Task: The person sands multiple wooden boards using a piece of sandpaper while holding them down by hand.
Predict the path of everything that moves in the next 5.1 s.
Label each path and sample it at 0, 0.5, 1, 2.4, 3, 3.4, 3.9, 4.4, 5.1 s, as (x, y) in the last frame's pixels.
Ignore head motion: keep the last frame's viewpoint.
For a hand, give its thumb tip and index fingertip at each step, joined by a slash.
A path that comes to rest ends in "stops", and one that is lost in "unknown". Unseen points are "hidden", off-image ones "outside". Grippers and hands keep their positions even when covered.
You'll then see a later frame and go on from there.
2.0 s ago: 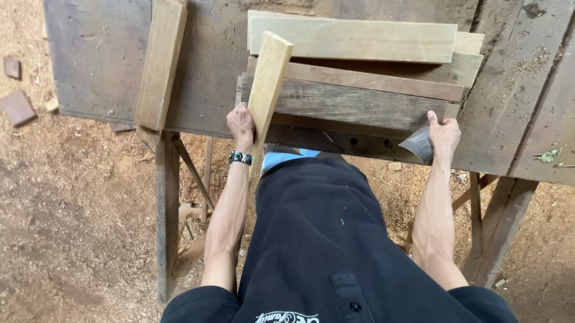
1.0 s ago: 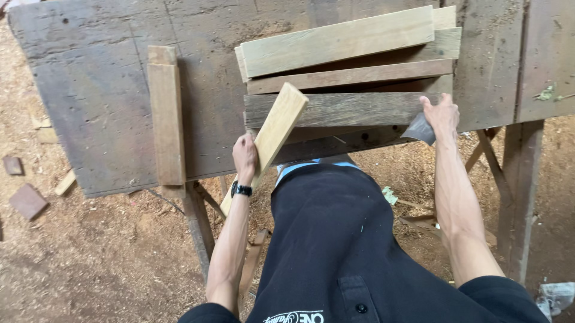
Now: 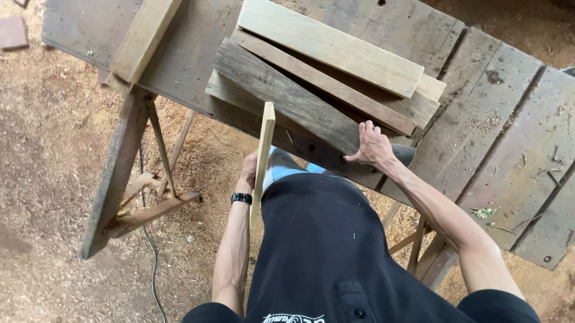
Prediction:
pale yellow wooden board: (263, 157) (260, 131) (268, 131) (299, 49) (273, 77) (290, 63) (286, 69) (284, 89) (295, 85)
dark weathered wooden board: (289, 99) (294, 114) (294, 132) (307, 70) (307, 79) (310, 87) (305, 95) (310, 97) (310, 97)
piece of sandpaper: (402, 155) (411, 175) (408, 212) (336, 199) (343, 202) (337, 200) (348, 201) (358, 188) (366, 183)
left hand: (263, 146)/(271, 148) (259, 119)/(266, 128) (264, 119)/(269, 122) (290, 32)/(292, 52) (291, 44)/(280, 52) (333, 55)/(313, 51) (319, 39)/(309, 46) (318, 75)/(302, 79) (334, 72)/(311, 78)
right hand: (346, 160)/(367, 122) (351, 181)/(377, 146) (347, 211)/(376, 174) (295, 167)/(336, 156) (300, 166)/(339, 160) (298, 163)/(334, 159) (303, 165)/(335, 157) (368, 143)/(365, 146) (363, 168)/(365, 161)

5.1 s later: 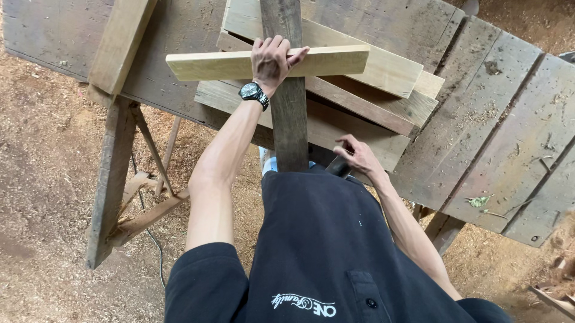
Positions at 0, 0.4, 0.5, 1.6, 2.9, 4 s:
pale yellow wooden board: (268, 63) (266, 67) (270, 66) (261, 62) (259, 69) (254, 81)
piece of sandpaper: (341, 163) (355, 143) (371, 112) (347, 29) (335, 54) (333, 59)
left hand: (308, 50)/(284, 56) (308, 79)/(288, 60) (305, 70)/(286, 55) (307, 64)/(289, 46) (297, 46)/(293, 61) (289, 58)/(276, 31)
right hand: (338, 149)/(339, 141) (353, 148)/(352, 141) (370, 121)/(370, 113) (342, 49)/(333, 26) (329, 76)/(325, 47) (322, 69)/(322, 62)

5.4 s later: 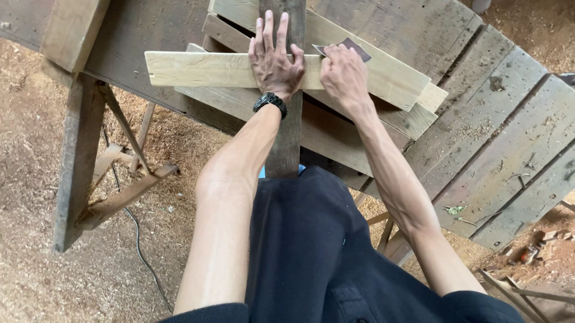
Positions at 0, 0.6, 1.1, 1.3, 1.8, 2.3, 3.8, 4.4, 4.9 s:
right hand: (330, 60)/(329, 51) (330, 64)/(330, 58) (328, 67)/(328, 57) (329, 63)/(329, 66) (331, 65)/(330, 60) (334, 70)/(330, 65) (321, 71)/(324, 50) (327, 67)/(327, 61) (332, 62)/(328, 60)

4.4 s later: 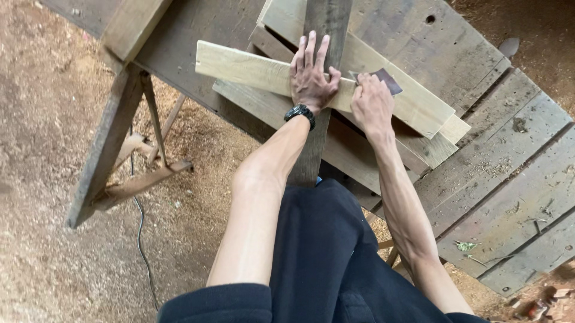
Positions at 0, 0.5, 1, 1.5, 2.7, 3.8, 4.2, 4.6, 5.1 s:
piece of sandpaper: (377, 83) (383, 86) (381, 88) (375, 84) (380, 95) (374, 94) (370, 99) (375, 92) (381, 97)
right hand: (363, 89)/(363, 83) (370, 84)/(366, 82) (366, 93)/(364, 84) (359, 90)/(361, 77) (361, 99)/(360, 92) (355, 99)/(360, 82) (354, 114)/(358, 94) (360, 103)/(364, 84) (365, 100)/(361, 94)

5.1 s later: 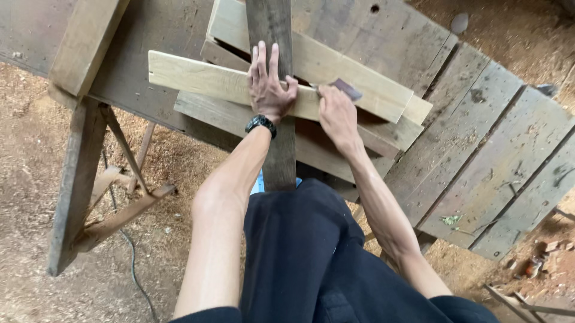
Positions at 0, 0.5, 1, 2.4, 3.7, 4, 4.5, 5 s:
piece of sandpaper: (341, 91) (339, 86) (332, 95) (334, 83) (332, 82) (331, 79) (337, 88) (337, 82)
right hand: (325, 97)/(321, 91) (325, 92)/(325, 80) (318, 110)/(317, 90) (316, 89)/(313, 81) (316, 94)/(313, 75) (318, 92)/(313, 75) (321, 97)/(314, 88) (324, 98)/(317, 79)

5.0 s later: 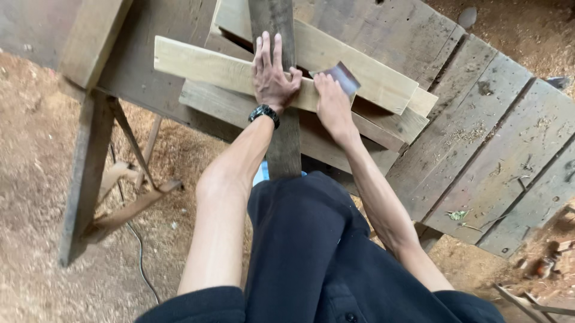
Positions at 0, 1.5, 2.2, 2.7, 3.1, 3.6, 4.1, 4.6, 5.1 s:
pale yellow wooden board: (254, 78) (260, 79) (251, 86) (249, 92) (254, 87) (254, 85) (258, 91) stops
piece of sandpaper: (337, 80) (385, 95) (380, 141) (379, 140) (376, 140) (379, 83) (371, 62) (363, 86) (377, 77)
left hand: (289, 71)/(272, 36) (309, 81)/(304, 48) (307, 109)/(316, 80) (306, 109)/(316, 89) (309, 105)/(313, 71) (296, 59)/(291, 43) (293, 66)/(288, 31) (297, 70)/(292, 36) (299, 68)/(293, 33)
right hand: (324, 95)/(318, 77) (390, 110)/(395, 102) (383, 153)/(390, 144) (382, 151)/(389, 143) (381, 151)/(387, 143) (383, 97)/(387, 99) (383, 63)/(386, 59) (368, 100)/(377, 86) (373, 72)/(363, 63)

